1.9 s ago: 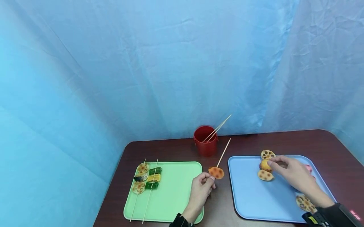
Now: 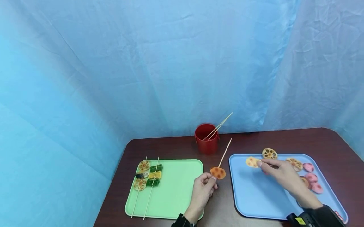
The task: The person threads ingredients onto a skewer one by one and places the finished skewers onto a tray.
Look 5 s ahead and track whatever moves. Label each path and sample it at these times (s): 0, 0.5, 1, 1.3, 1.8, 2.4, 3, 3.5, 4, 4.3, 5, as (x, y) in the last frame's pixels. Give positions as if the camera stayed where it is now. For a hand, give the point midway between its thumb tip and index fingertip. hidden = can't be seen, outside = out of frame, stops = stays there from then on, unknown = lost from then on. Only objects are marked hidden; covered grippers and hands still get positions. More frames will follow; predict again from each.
wooden skewer: (221, 162) (222, 163) (225, 166) (228, 168) (228, 168) (228, 168) (227, 169) (228, 168) (225, 166) (222, 166) (222, 166)
orange grilled slice: (218, 173) (219, 174) (222, 178) (224, 179) (224, 179) (224, 179) (224, 179) (224, 179) (221, 179) (218, 178) (217, 178)
pale spotted grilled slice: (253, 163) (246, 153) (245, 143) (244, 141) (243, 141) (235, 150) (227, 164) (225, 169) (222, 168) stops
left hand: (217, 179) (219, 180) (220, 183) (222, 184) (222, 185) (223, 185) (222, 184) (223, 185) (220, 184) (217, 183) (216, 183)
right hand: (259, 162) (251, 155) (250, 144) (248, 142) (247, 143) (240, 149) (231, 163) (229, 168) (243, 160) (260, 156) (269, 157)

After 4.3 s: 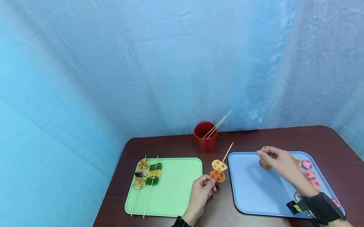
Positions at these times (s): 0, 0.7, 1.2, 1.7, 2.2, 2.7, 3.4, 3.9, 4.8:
round yellow food piece: (264, 164) (264, 164) (266, 162) (266, 165) (263, 159) (257, 153) (247, 142) (244, 143) (233, 157)
right hand: (259, 154) (268, 155) (265, 159) (265, 161) (259, 157) (256, 150) (252, 137) (248, 138) (235, 152)

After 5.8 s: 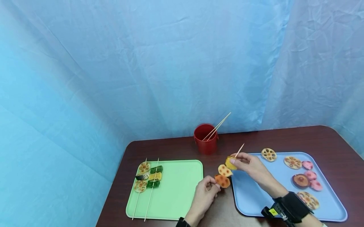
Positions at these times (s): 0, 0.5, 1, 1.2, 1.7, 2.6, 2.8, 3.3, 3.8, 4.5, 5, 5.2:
pale lotus root slice: (268, 154) (268, 154) (268, 154) (268, 154) (268, 154) (265, 153) (263, 149) (256, 142) (251, 141) (247, 146) (244, 149) (241, 154)
right hand: (232, 158) (230, 158) (258, 145) (265, 146) (271, 151) (268, 149) (265, 144) (260, 137) (255, 137) (251, 141) (248, 146) (244, 150)

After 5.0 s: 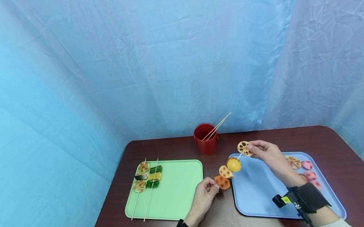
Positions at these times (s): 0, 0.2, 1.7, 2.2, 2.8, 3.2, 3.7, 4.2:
wooden skewer: (229, 170) (229, 169) (184, 173) (170, 179) (166, 182) stops
orange grilled slice: (222, 182) (223, 183) (182, 186) (168, 190) (166, 190) stops
pale spotted grilled slice: (226, 172) (226, 172) (183, 175) (169, 179) (166, 180) stops
round yellow food piece: (234, 165) (234, 165) (186, 165) (172, 170) (167, 171) stops
pale lotus root slice: (245, 148) (241, 153) (190, 154) (174, 159) (167, 162) stops
left hand: (219, 187) (219, 186) (181, 191) (169, 195) (167, 195) (163, 186) (193, 161) (202, 161)
right hand: (248, 145) (244, 150) (244, 148) (243, 149) (242, 149) (244, 149) (243, 149) (239, 129)

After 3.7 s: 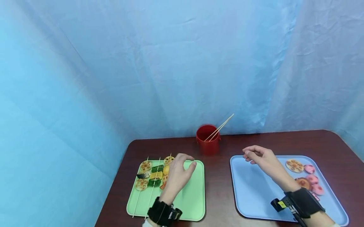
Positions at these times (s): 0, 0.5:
left hand: (195, 161) (204, 161)
right hand: (245, 150) (241, 130)

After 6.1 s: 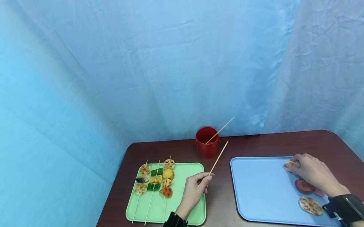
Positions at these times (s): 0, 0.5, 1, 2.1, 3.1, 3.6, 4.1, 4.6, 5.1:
wooden skewer: (210, 172) (210, 174) (212, 177) (220, 178) (220, 178) (225, 173) (226, 171) (220, 169) (217, 170)
browned lotus root slice: (292, 166) (285, 159) (271, 152) (251, 150) (242, 155) (234, 161) (228, 167) (222, 168) (219, 169)
left hand: (214, 175) (213, 176) (215, 179) (220, 182) (220, 182) (225, 176) (226, 175) (219, 175) (215, 177)
right hand: (291, 166) (281, 158) (269, 148) (252, 145) (244, 149) (235, 156) (229, 162) (254, 157) (292, 170)

